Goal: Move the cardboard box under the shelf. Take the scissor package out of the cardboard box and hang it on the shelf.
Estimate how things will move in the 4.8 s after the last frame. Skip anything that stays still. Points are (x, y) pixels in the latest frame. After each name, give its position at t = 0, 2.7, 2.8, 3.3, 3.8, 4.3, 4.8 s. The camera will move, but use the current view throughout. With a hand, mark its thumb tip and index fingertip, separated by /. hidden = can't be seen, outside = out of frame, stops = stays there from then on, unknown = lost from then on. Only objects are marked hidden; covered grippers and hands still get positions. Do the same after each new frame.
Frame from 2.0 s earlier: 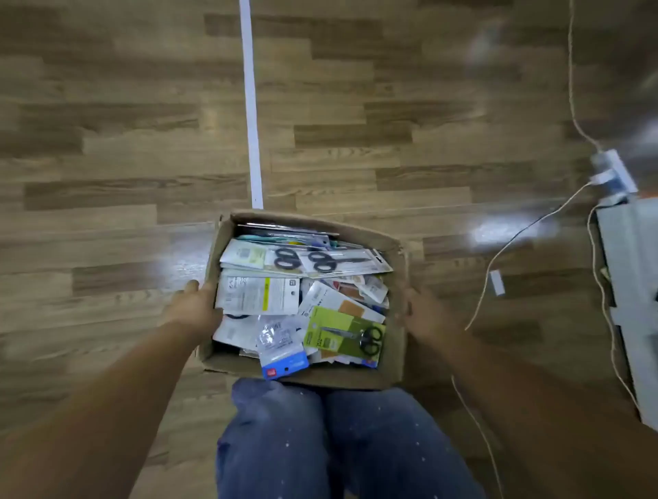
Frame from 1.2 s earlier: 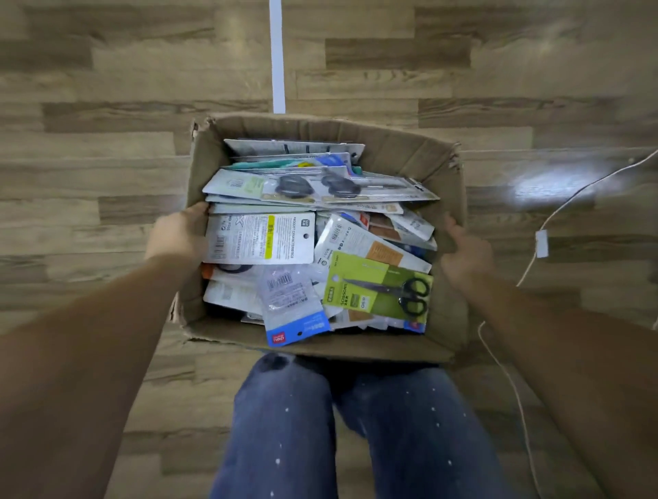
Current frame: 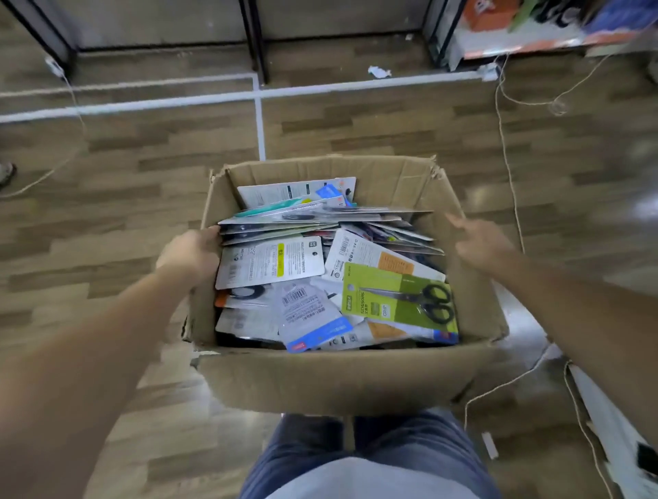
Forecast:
open cardboard box: (339, 283) outside stops
white scissors package: (365, 214) (365, 214) (375, 45) (374, 38) outside outside outside
white scissors package: (306, 215) (306, 215) (357, 53) (356, 51) outside outside outside
left hand: (206, 256)/(217, 223) (334, 54)/(333, 55) (341, 52)/(340, 51) (343, 49)/(345, 51) outside outside outside
right hand: (464, 242)/(444, 206) (395, 54)/(396, 45) (391, 57)/(390, 43) (382, 47)/(378, 47) outside outside outside

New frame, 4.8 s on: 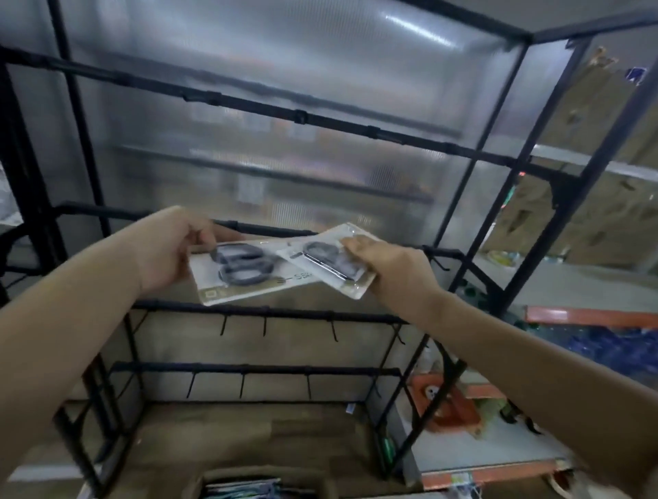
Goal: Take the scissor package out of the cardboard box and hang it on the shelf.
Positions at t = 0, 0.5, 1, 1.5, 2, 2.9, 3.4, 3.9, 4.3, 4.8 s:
white scissors package: (331, 259) (302, 241) (286, 210) (248, 217) (89, 137) (66, 144) (101, 138) (107, 130) stops
white scissors package: (255, 270) (246, 318) (270, 298) (204, 261) outside outside outside outside (34, 133) (83, 136)
left hand: (216, 250)/(250, 247) (288, 255)/(294, 256) (277, 241)/(270, 227) (185, 239)/(190, 235) outside outside outside outside outside (25, 149)/(31, 121)
right hand: (359, 274)/(345, 242) (309, 251)/(298, 217) (321, 238)/(318, 217) (263, 253)/(269, 240) (117, 182)/(122, 166) (89, 184)/(108, 140) (114, 161)/(134, 128) outside/(33, 95) (68, 167)/(85, 97) (102, 152)/(116, 104)

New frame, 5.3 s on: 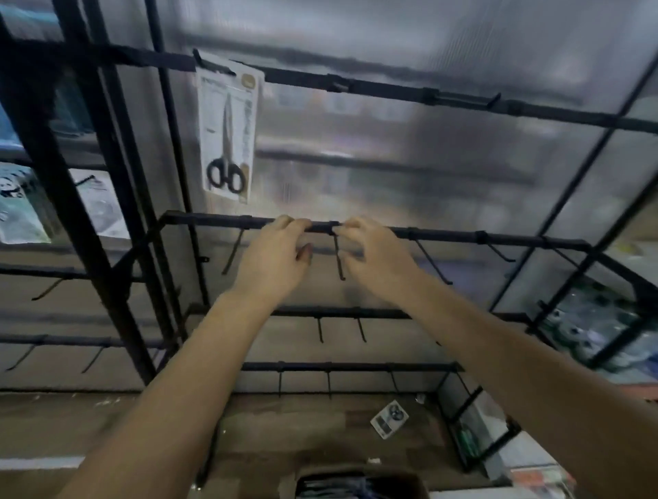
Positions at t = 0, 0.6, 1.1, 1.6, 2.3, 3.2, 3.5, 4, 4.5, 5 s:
small cream scissors package: (390, 419) (390, 419) (390, 419) (390, 419) (397, 429) (421, 422) (423, 454) outside outside outside
left hand: (310, 240)/(309, 214) (467, 409)/(456, 386) (433, 435)/(430, 433) (385, 451)/(385, 454) (380, 439)/(379, 437) (386, 439)/(383, 435) (373, 483)/(368, 479) outside outside outside
right hand: (339, 248)/(332, 223) (528, 407)/(509, 379) (489, 443)/(475, 427) (417, 441)/(409, 435) (400, 435)/(392, 428) (425, 437)/(428, 414) (429, 475)/(430, 438) outside/(365, 488) outside outside/(442, 478)

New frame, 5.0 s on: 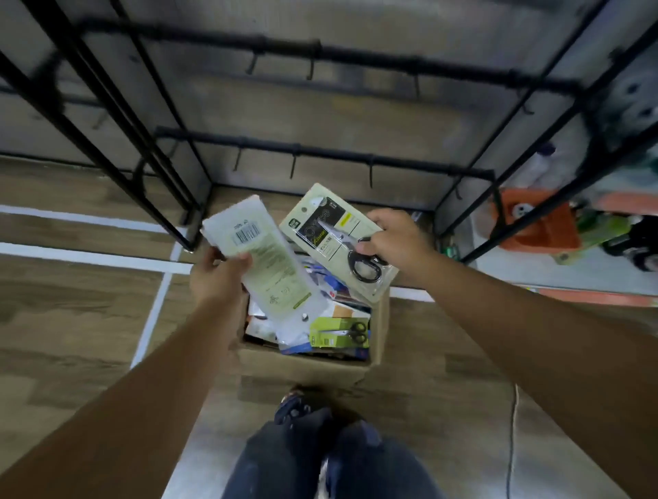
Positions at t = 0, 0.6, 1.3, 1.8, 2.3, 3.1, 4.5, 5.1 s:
small cream scissors package: (339, 243) hidden hidden outside outside outside outside outside
green scissors package: (267, 270) hidden hidden outside outside outside outside outside

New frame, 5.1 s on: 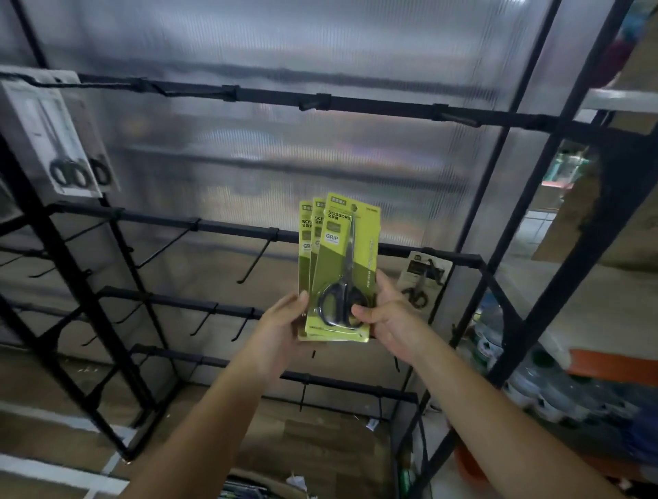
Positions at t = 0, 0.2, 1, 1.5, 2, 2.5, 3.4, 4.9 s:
green scissors package: (344, 268) (273, 254) outside (7, 140) outside outside outside hidden
green scissors package: (319, 265) (253, 260) outside outside outside (33, 154) (14, 117) hidden
green scissors package: (306, 268) (241, 263) outside outside outside outside outside (82, 132)
left hand: (316, 291)/(324, 294) (261, 300)/(273, 291) outside outside outside outside outside (29, 178)/(39, 157)
right hand: (349, 318)/(347, 266) (292, 308)/(292, 264) (66, 226)/(54, 191) (68, 177)/(96, 132) outside/(46, 137) (52, 196)/(66, 125) outside/(29, 122) (84, 167)/(104, 157)

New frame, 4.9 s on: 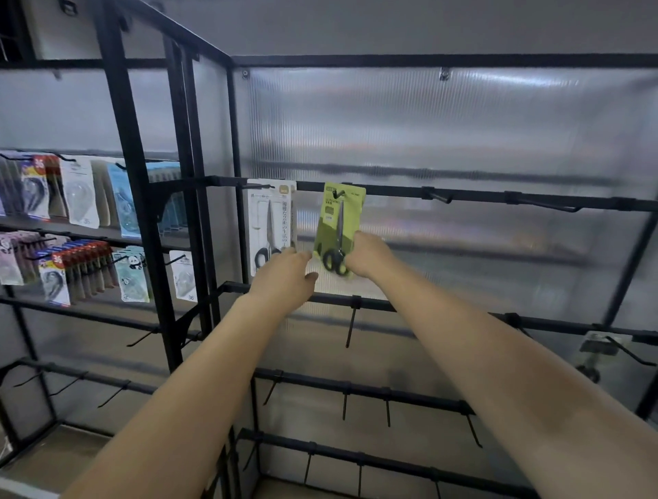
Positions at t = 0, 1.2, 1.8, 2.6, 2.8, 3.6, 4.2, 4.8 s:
green scissors package: (338, 228) hidden hidden hidden hidden hidden (374, 234) (374, 234)
bunch of assorted scissors packages: hidden outside outside outside outside outside (457, 385) (499, 355)
left hand: (316, 268)/(310, 250) outside outside outside outside outside (452, 417)/(460, 405) (567, 388)/(495, 354)
right hand: (341, 256)/(345, 247) outside outside outside outside outside (484, 450)/(482, 399) (521, 380)/(511, 344)

